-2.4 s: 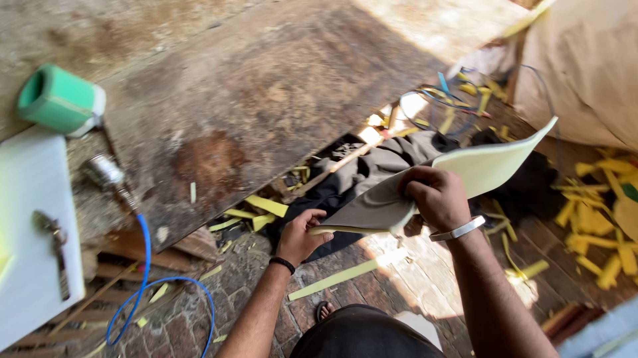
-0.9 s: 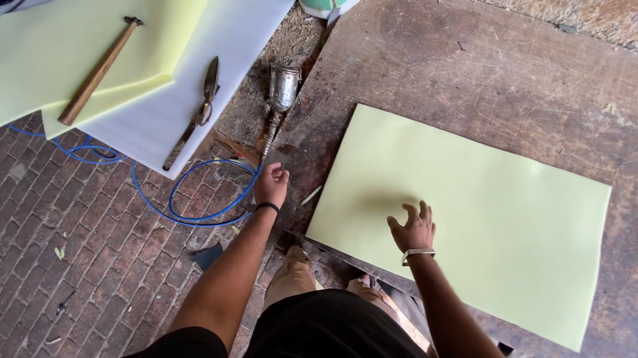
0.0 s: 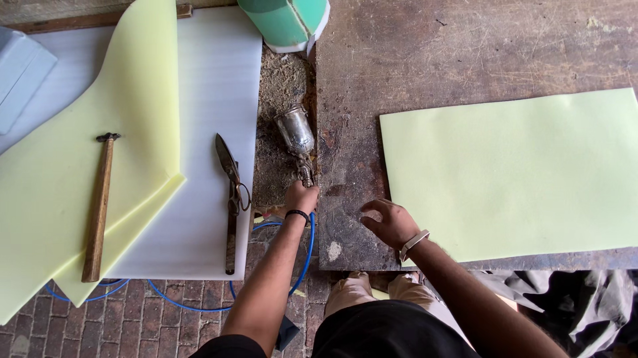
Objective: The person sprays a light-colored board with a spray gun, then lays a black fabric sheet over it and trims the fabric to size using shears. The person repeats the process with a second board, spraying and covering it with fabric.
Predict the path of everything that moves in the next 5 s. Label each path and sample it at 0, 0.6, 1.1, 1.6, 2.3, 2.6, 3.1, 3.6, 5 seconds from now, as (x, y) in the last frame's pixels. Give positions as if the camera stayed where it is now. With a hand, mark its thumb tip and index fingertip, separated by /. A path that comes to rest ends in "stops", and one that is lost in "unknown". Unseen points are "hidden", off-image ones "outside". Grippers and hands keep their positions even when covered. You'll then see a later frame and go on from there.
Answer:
metal spray gun: (299, 147) (421, 124) (493, 136) (547, 123) outside outside outside (550, 284) outside
blue air hose: (307, 261) (307, 261) (394, 299) (432, 280) (532, 260) (547, 276) (532, 329) outside (500, 321)
left hand: (314, 188)/(309, 192) (397, 199)/(385, 176) (353, 324)/(340, 323) (398, 285)/(388, 281) (507, 262)/(488, 257) (520, 269)/(503, 261) (510, 310)/(496, 292) (402, 337)/(391, 313) (486, 303)/(475, 281)
right hand: (360, 220)/(361, 211) (385, 165)/(406, 140) (455, 162)/(455, 160) (503, 153)/(503, 145) outside outside outside (507, 307)/(508, 281) (634, 268)/outside

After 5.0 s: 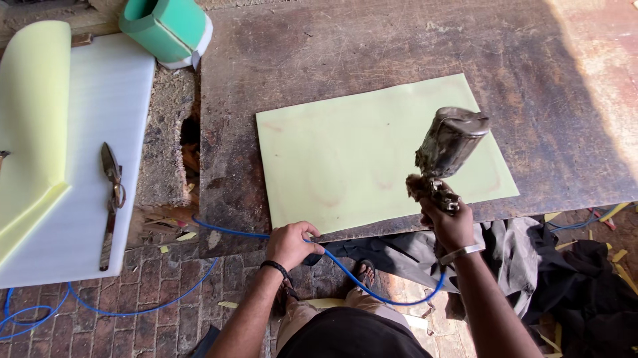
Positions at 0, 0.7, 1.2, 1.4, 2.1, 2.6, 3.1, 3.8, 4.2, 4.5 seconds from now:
metal spray gun: (442, 164) (558, 130) (546, 183) (495, 178) (325, 167) (186, 160) (158, 148) (156, 158) stops
blue air hose: (344, 268) (391, 243) (387, 268) (369, 280) (260, 296) (157, 282) stops
left hand: (323, 252)/(316, 236) (366, 228)/(356, 218) (371, 250)/(362, 237) (346, 260)/(338, 244) (224, 287)/(220, 269) (148, 295)/(147, 282) (130, 320)/(135, 313) (209, 280)/(214, 273) (298, 310)/(302, 302) (379, 323)/(379, 315)
right hand: (424, 199)/(436, 177) (509, 166)/(525, 151) (505, 213)/(516, 200) (466, 208)/(471, 199) (322, 207)/(337, 183) (196, 189)/(215, 180) (169, 175)/(186, 159) (281, 242)/(291, 236) (408, 344)/(413, 345) (438, 356)/(438, 357)

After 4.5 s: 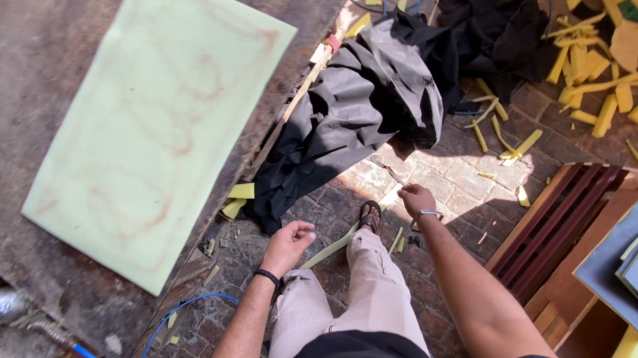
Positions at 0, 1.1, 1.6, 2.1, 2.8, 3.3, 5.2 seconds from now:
black fabric sheet: (354, 109) (318, 83) (382, 60) (410, 38) (379, 242) (401, 112) outside
left hand: (312, 236)/(310, 229) (290, 209)/(289, 207) (370, 156)/(369, 132) (339, 171)/(329, 161) (205, 338)/(178, 314) outside/(184, 356) outside
right hand: (399, 193)/(403, 192) (351, 106)/(354, 107) (390, 122)/(378, 122) (423, 36)/(413, 37) outside outside unknown

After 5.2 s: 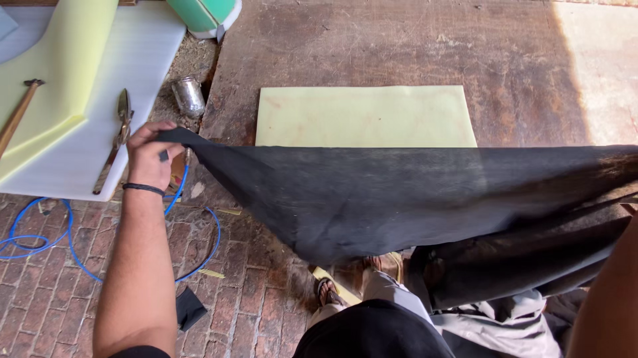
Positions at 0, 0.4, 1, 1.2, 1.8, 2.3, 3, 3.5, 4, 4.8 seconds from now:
black fabric sheet: (409, 199) (398, 168) (387, 213) (384, 212) (398, 215) (390, 200) (385, 190) (414, 205) (429, 204) (429, 204)
left hand: (177, 137)/(171, 126) (225, 53)/(208, 43) (262, 92)/(252, 81) (263, 96)/(254, 84) (266, 130)/(253, 128) (253, 183)/(247, 186) (249, 214)/(241, 212) (338, 191)/(335, 164) (376, 224)/(391, 202) (443, 133)/(444, 113)

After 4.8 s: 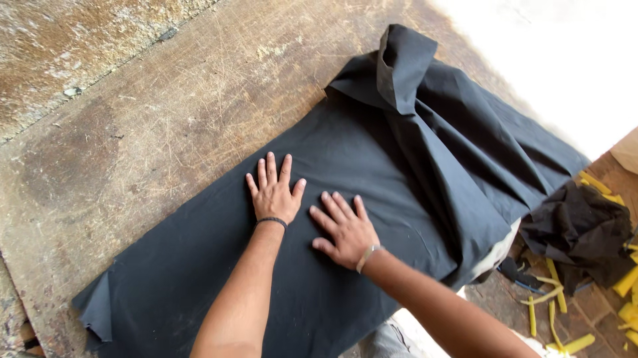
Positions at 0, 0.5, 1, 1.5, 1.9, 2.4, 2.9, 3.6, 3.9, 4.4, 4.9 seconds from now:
left hand: (304, 183)/(288, 157) (298, 161)/(280, 140) (300, 157)/(282, 136) (320, 192)/(297, 162) outside/(328, 319) (175, 294)/(150, 273) (166, 280)/(142, 262) (304, 328)/(267, 312) (339, 344)/(307, 324) outside outside
right hand: (314, 240)/(314, 204) (313, 135)/(318, 103) (320, 148)/(336, 113) (397, 243)/(428, 211) (391, 238)/(422, 211) (209, 325)/(213, 283) (191, 257)/(193, 222) (318, 161)/(329, 126) (300, 275)/(285, 245) outside/(256, 340) outside/(118, 325)

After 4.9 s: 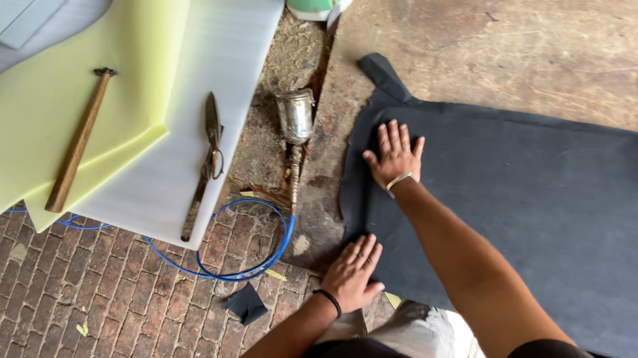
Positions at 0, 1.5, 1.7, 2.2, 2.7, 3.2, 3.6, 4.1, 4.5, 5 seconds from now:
black fabric sheet: (508, 209) (508, 209) (508, 209) (532, 213) (528, 213) (531, 215) (533, 212) (527, 209) (532, 202) (548, 201)
large metal shears: (214, 137) (325, 317) (351, 340) outside outside outside outside (353, 346) (336, 322) (350, 260)
left hand: (382, 281)/(376, 239) (343, 298)/(346, 306) (342, 284)/(344, 286) (340, 277)/(336, 282) (338, 278)/(331, 285) (338, 279)/(332, 284) (337, 274)/(335, 273) (332, 270)/(330, 266) (329, 268)/(326, 269) (327, 270)/(321, 267)
right hand: (364, 151)/(382, 124) (324, 344)/(318, 334) (343, 354)/outside outside outside outside outside outside (326, 338)/(328, 338) (341, 268)/(341, 282)

